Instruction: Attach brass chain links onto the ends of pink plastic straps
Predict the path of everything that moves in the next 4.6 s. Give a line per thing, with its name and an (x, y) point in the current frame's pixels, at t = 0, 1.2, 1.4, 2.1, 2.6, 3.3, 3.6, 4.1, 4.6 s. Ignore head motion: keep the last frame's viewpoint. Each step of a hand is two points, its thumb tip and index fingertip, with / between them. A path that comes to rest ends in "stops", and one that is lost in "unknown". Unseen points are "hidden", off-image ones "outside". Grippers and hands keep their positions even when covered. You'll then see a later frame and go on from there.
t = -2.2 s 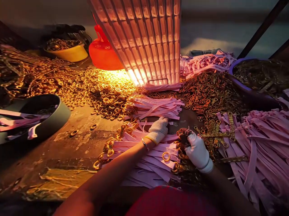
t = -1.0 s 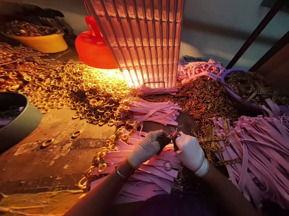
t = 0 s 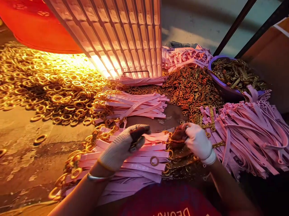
left hand: (147, 128)/(150, 131) (151, 158)/(146, 162) (158, 158)/(157, 159) (161, 111)/(160, 114) (160, 97)/(158, 98) (154, 138)/(148, 143) (157, 144)/(151, 149) (158, 144)/(152, 152) (162, 144)/(159, 150)
right hand: (186, 136)/(181, 134) (176, 154)/(169, 142) (168, 160)/(163, 150) (177, 143)/(174, 145) (169, 147)/(167, 149) (165, 139)/(161, 141) (165, 141)/(162, 141) (164, 147)/(163, 147) (170, 146)/(163, 139)

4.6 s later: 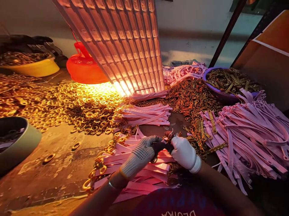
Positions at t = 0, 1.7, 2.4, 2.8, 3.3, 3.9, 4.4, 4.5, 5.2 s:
bunch of brass rings: hidden (158, 141) (159, 148) (159, 152) (159, 154) (158, 156) (161, 152) (160, 145) hidden
left hand: (165, 142)/(163, 148) (160, 134)/(164, 130) (167, 132)/(170, 127) (165, 135)/(165, 137) (166, 139)/(169, 136) (166, 139)/(165, 142) (168, 136)/(166, 141) (166, 130)/(165, 133) (167, 114)/(166, 116)

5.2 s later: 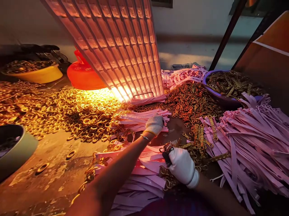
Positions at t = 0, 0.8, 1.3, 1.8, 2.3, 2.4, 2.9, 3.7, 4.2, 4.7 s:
pink plastic strap: hidden (142, 142) (140, 141) (142, 150) hidden hidden hidden hidden hidden hidden
bunch of brass rings: hidden hidden hidden hidden (139, 161) (147, 157) (152, 172) (149, 168) (147, 166) hidden
right hand: (172, 158)/(169, 157) (161, 153)/(160, 153) (163, 157)/(160, 154) (169, 158)/(171, 153) (214, 120)/(214, 121) (215, 122)/(214, 121) (153, 160)/(150, 151) (151, 154)/(153, 151) (162, 160)/(166, 159) (185, 140)/(183, 140)

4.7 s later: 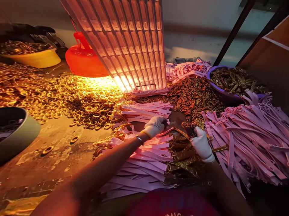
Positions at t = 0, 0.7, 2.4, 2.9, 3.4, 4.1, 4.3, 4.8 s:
pink plastic strap: hidden (135, 127) (143, 137) (148, 138) hidden hidden hidden hidden
bunch of brass rings: hidden hidden hidden hidden (133, 154) (153, 154) (153, 155) (148, 159)
left hand: (169, 124)/(168, 125) (156, 132)/(157, 135) unknown

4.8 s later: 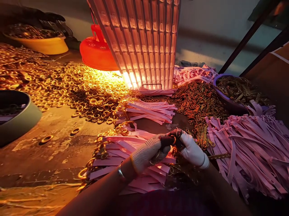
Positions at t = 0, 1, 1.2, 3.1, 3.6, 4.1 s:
pink plastic strap: hidden hidden hidden hidden (144, 119) (153, 126)
left hand: (174, 137)/(169, 148) (175, 122)/(173, 121) (174, 123)/(172, 121) (166, 128)/(166, 125) (161, 128)/(159, 135) (166, 144)/(164, 148)
right hand: (175, 141)/(168, 135) (184, 141)/(180, 140) (183, 143)/(178, 141) (184, 140)/(178, 133) (176, 145)/(170, 141) (171, 146)/(170, 145)

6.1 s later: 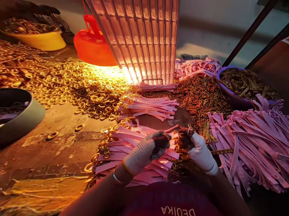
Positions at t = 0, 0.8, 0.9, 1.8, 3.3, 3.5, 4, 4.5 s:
pink plastic strap: hidden hidden hidden hidden (156, 124) (155, 124) (160, 142) hidden
left hand: (170, 138)/(168, 139) (171, 140)/(169, 146) (172, 141)/(166, 151) (173, 117)/(174, 115) (163, 145)/(160, 151) (163, 147)/(162, 151) unknown
right hand: (183, 139)/(179, 132) (178, 145)/(171, 132) (176, 150)/(166, 139) (182, 133)/(180, 135) (169, 147)/(168, 142) (167, 149)/(168, 144) (166, 151)/(172, 149) (217, 155)/(211, 156)

